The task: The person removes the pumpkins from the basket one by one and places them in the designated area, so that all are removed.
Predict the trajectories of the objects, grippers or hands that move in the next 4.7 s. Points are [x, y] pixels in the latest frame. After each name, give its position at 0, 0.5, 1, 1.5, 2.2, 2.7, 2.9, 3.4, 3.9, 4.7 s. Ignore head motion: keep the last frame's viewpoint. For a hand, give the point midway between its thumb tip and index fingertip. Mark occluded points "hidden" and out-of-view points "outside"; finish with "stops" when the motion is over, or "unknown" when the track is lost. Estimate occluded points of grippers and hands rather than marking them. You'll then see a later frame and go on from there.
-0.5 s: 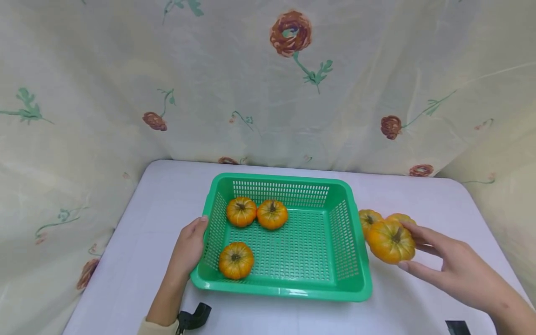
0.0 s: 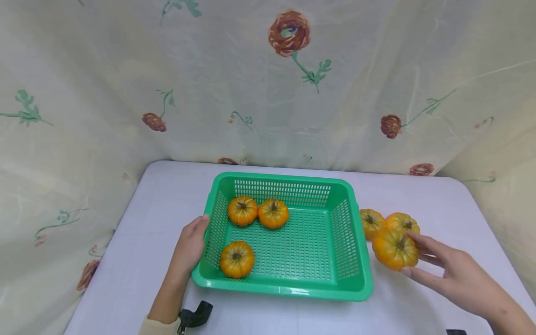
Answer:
small orange pumpkin: [395, 248] [389, 255] [382, 259] [379, 259] stops
right hand: [400, 247] [392, 251] [383, 253] [379, 254] [373, 254] [372, 251] [372, 251] [375, 249] [379, 238] [329, 203]

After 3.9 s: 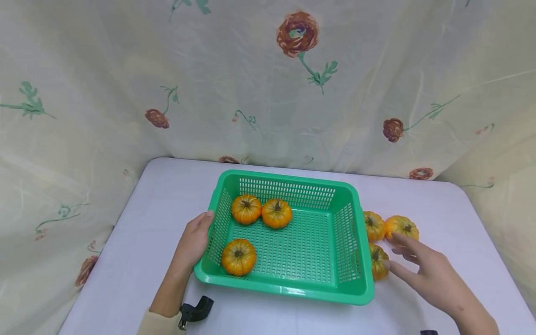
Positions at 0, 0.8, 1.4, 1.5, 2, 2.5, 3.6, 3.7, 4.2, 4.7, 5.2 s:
right hand: [383, 243] [332, 205] [291, 193] [288, 194] [285, 204] [286, 210] stops

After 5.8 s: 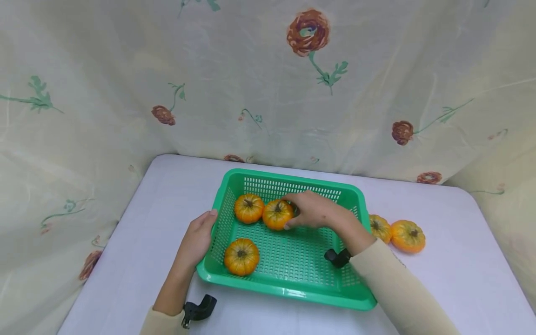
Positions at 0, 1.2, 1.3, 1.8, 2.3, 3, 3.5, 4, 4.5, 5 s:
small orange pumpkin: [278, 214] [280, 205] [282, 204] [293, 204] [320, 201] [359, 218] [392, 229] [413, 242] [421, 253] [419, 262]
right hand: [288, 211] [290, 203] [293, 202] [305, 203] [330, 201] [364, 216] [393, 228] [415, 243] [423, 252] [421, 260]

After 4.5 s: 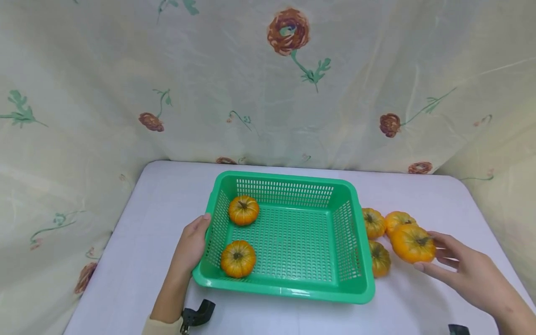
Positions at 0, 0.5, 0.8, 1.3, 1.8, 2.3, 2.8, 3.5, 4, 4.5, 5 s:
small orange pumpkin: [413, 244] [412, 253] [411, 255] [409, 260] [407, 260] stops
right hand: [416, 242] [415, 250] [413, 253] [411, 257] [409, 257] [407, 256] [414, 258] [400, 230] [353, 208] [290, 203] [261, 216]

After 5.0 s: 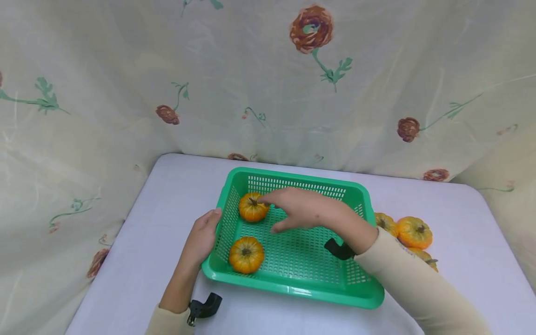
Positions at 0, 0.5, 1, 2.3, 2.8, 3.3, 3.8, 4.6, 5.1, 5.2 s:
small orange pumpkin: [246, 255] [246, 255] [245, 255] [247, 254] [248, 254] [248, 254] [247, 253] [247, 247] [250, 239] [251, 238]
right hand: [271, 214] [259, 242] [257, 246] [258, 246] [259, 245] [258, 245] [259, 244] [258, 239] [262, 231] [263, 230]

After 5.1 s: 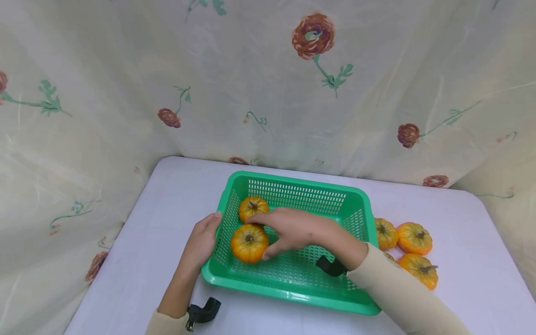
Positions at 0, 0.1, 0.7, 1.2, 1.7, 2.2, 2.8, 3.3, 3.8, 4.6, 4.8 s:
small orange pumpkin: [250, 243] [250, 242] [272, 242] [299, 238] [331, 235] [372, 232] [410, 236] [441, 236] [460, 241] [458, 257] [455, 265]
right hand: [262, 235] [262, 234] [283, 235] [309, 232] [338, 230] [376, 230] [411, 234] [439, 237] [459, 242] [458, 255] [456, 262]

